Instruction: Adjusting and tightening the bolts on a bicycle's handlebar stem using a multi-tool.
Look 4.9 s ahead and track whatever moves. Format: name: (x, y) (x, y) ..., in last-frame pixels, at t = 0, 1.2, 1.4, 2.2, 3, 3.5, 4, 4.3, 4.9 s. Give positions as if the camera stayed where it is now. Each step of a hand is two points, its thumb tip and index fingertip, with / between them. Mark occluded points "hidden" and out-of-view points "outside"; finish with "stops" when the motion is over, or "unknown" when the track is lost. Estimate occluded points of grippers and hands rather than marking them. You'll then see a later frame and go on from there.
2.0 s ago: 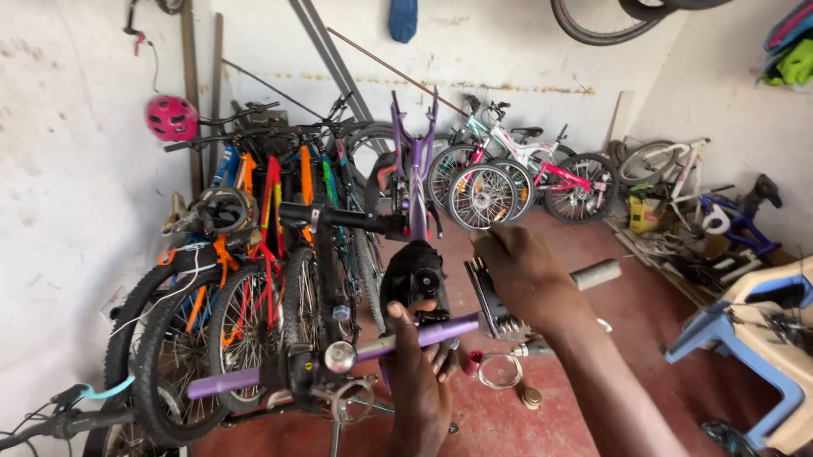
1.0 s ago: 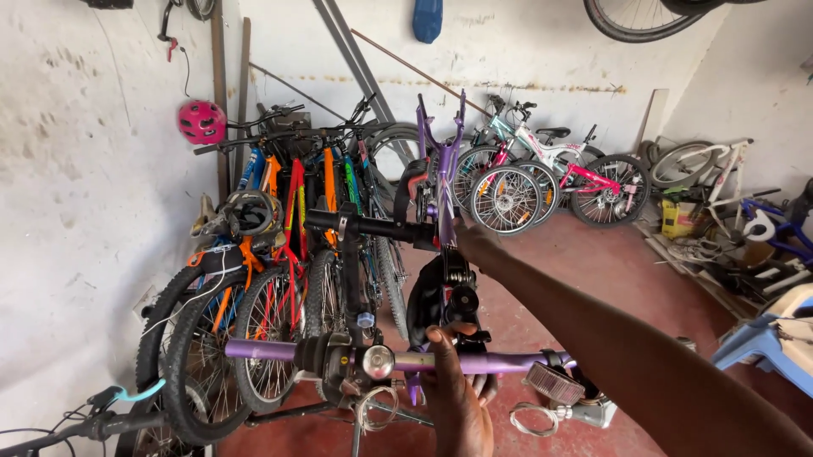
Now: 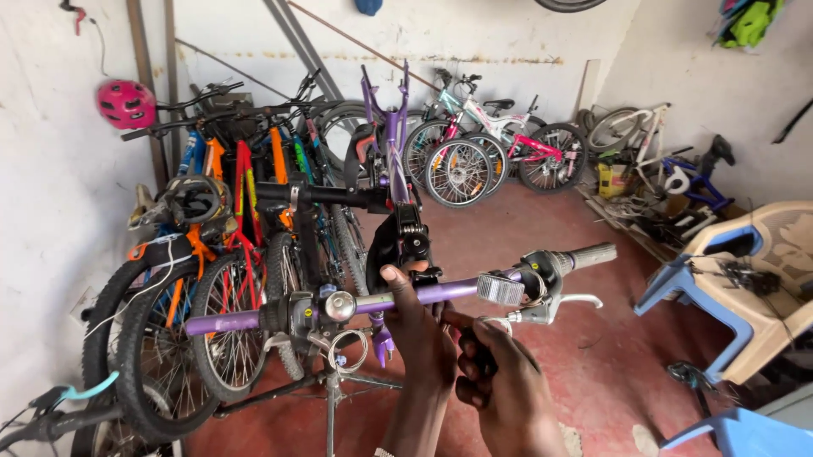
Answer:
purple handlebar with bell and reflector: (413, 296) (401, 302) (397, 300) (399, 303) (399, 305) (395, 308) (399, 307) (393, 310) (391, 309)
black stem clamp plate: (476, 355) (436, 313) (428, 305) hidden hidden hidden hidden hidden (414, 333)
left hand: (382, 272)/(425, 272) (376, 274)/(420, 270) (372, 277)/(418, 269) (360, 283)/(415, 261) (358, 284)/(417, 259) (362, 282)/(414, 258) (362, 282)/(412, 269) (356, 284)/(412, 272) (346, 286)/(412, 264)
right hand: (480, 325)/(449, 314) (426, 304)/(433, 307) (428, 324)/(434, 323) (419, 317)/(420, 335) (408, 323)/(410, 337) (417, 333)/(404, 322) (408, 319)/(415, 313) (402, 325)/(386, 319) (448, 305)/(436, 313)

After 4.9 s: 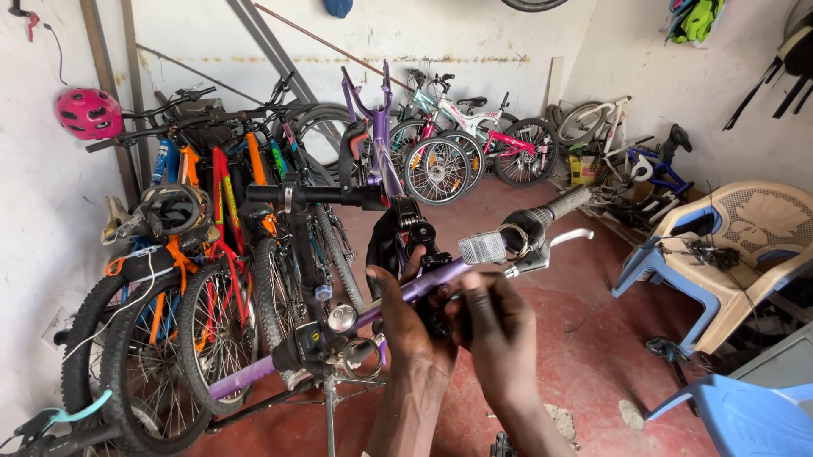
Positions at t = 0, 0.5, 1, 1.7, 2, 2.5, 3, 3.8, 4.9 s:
black stem clamp plate: (436, 311) (439, 300) (443, 291) (448, 277) (449, 269) (450, 275) (449, 268) (451, 264) (456, 269)
left hand: (366, 272)/(424, 249) (362, 264)/(430, 246) (372, 245)/(426, 244) (380, 248)/(432, 254) (406, 243)/(431, 289) (430, 249)/(449, 274) (424, 245)/(442, 276) (427, 244)/(441, 274) (434, 250)/(442, 276)
right hand: (469, 281)/(456, 290) (444, 323)/(444, 320) (464, 268)/(454, 275) (451, 260)/(446, 271) (449, 252)/(451, 260) (449, 265)/(449, 269) (456, 266)/(462, 282) (490, 317)/(475, 301) (501, 350)/(482, 338)

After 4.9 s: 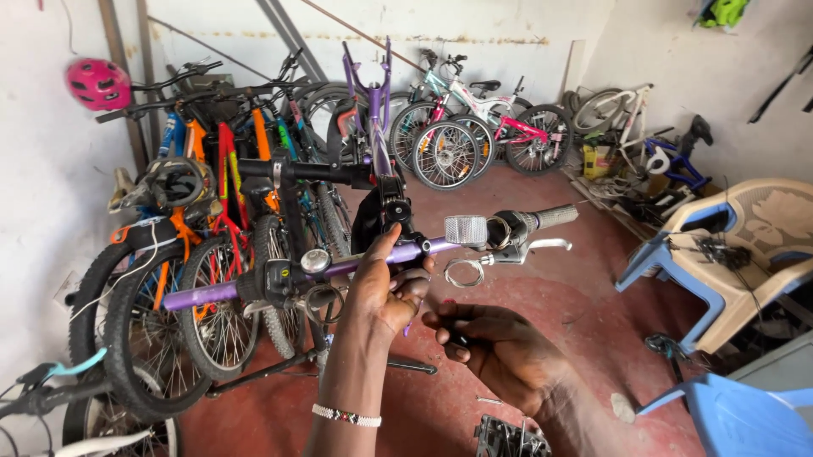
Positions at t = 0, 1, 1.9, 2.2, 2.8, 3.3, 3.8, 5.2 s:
purple handlebar with bell and reflector: (384, 256) (375, 252) (373, 256) (372, 257) (370, 257) (373, 261) (373, 260) (367, 263)
black stem clamp plate: (423, 245) (417, 241) (416, 245) (415, 244) (414, 245) (414, 250) (413, 250) (406, 250)
right hand: (457, 326)/(440, 313) (437, 303)/(417, 292) (447, 298)/(429, 276) (453, 260)/(455, 267) (432, 270)/(437, 252) (426, 260)/(425, 251) (427, 259)/(426, 252) (408, 259)/(417, 268)

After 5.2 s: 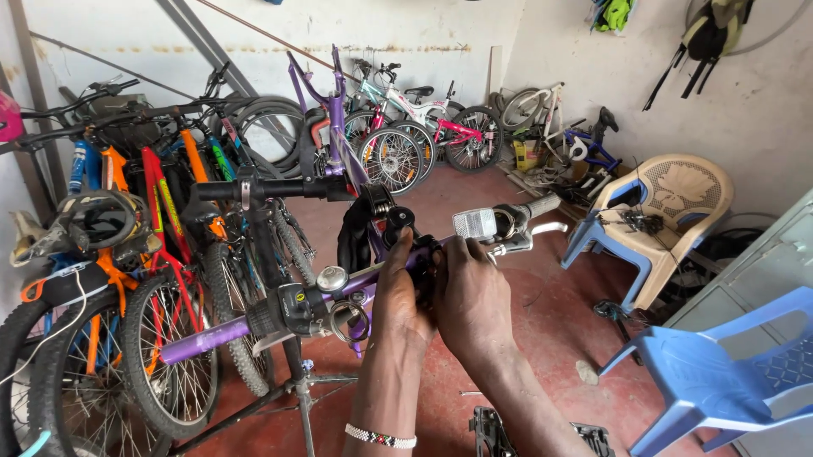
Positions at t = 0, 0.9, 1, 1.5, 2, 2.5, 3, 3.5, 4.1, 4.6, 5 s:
left hand: (410, 218)/(434, 244) (409, 226)/(427, 250) (409, 224)/(430, 252) (408, 226)/(428, 254) (408, 226)/(432, 254) (408, 227)/(429, 257) (405, 220)/(427, 248) (403, 223)/(426, 256) (400, 211)/(416, 253) (402, 221)/(417, 258) (405, 218)/(423, 255)
right hand: (438, 257)/(446, 265) (445, 246)/(446, 267) (446, 244)/(441, 268) (440, 244)/(448, 257) (447, 246)/(442, 266) (446, 249)/(449, 268) (436, 251)/(444, 254) (432, 271)/(428, 261) (425, 265)/(427, 255) (426, 262)/(451, 257) (462, 261)/(455, 246)

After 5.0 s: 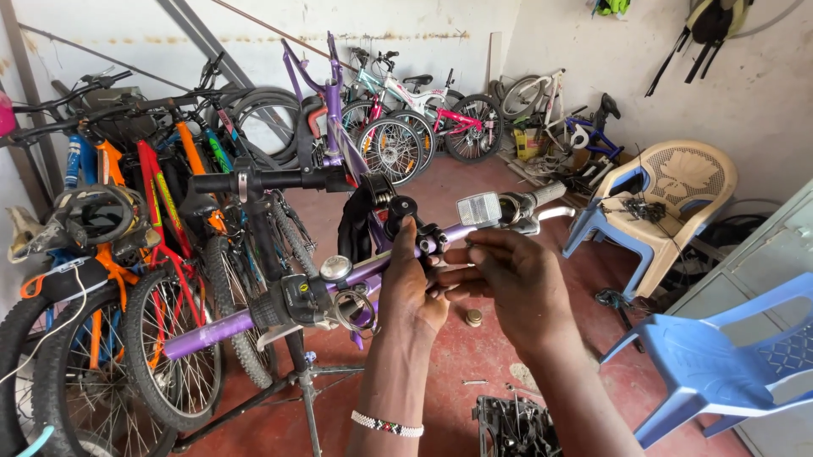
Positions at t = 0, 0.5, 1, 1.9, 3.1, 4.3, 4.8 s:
left hand: (409, 210)/(428, 248) (410, 207)/(433, 243) (419, 206)/(441, 236) (413, 216)/(433, 247) (414, 207)/(432, 242) (411, 215)/(430, 248) (409, 214)/(434, 251)
right hand: (470, 254)/(462, 237) (440, 254)/(432, 243) (436, 259)/(430, 246) (430, 251)/(443, 252) (434, 251)/(443, 260) (436, 244)/(439, 265) (443, 256)/(442, 268)

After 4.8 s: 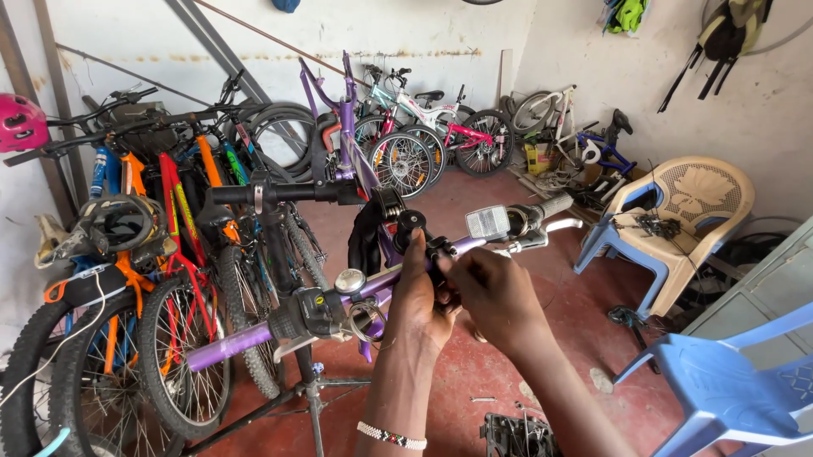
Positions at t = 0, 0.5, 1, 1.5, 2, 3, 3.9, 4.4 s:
purple handlebar with bell and reflector: (404, 269) (412, 268) (414, 266) (415, 267) (415, 268) (419, 271) stops
left hand: (419, 230)/(444, 266) (418, 231)/(467, 255) (420, 227)/(461, 255) (414, 227)/(472, 258) (424, 220)/(473, 254) (424, 212)/(467, 250) (429, 211)/(466, 255) (433, 211)/(469, 252)
right hand: (452, 271)/(451, 283) (454, 298)/(445, 311) (455, 299)/(452, 300) (462, 282)/(456, 286) (447, 286)/(451, 284) (446, 287)/(446, 280) (446, 279)/(444, 289) (446, 279)/(446, 291)

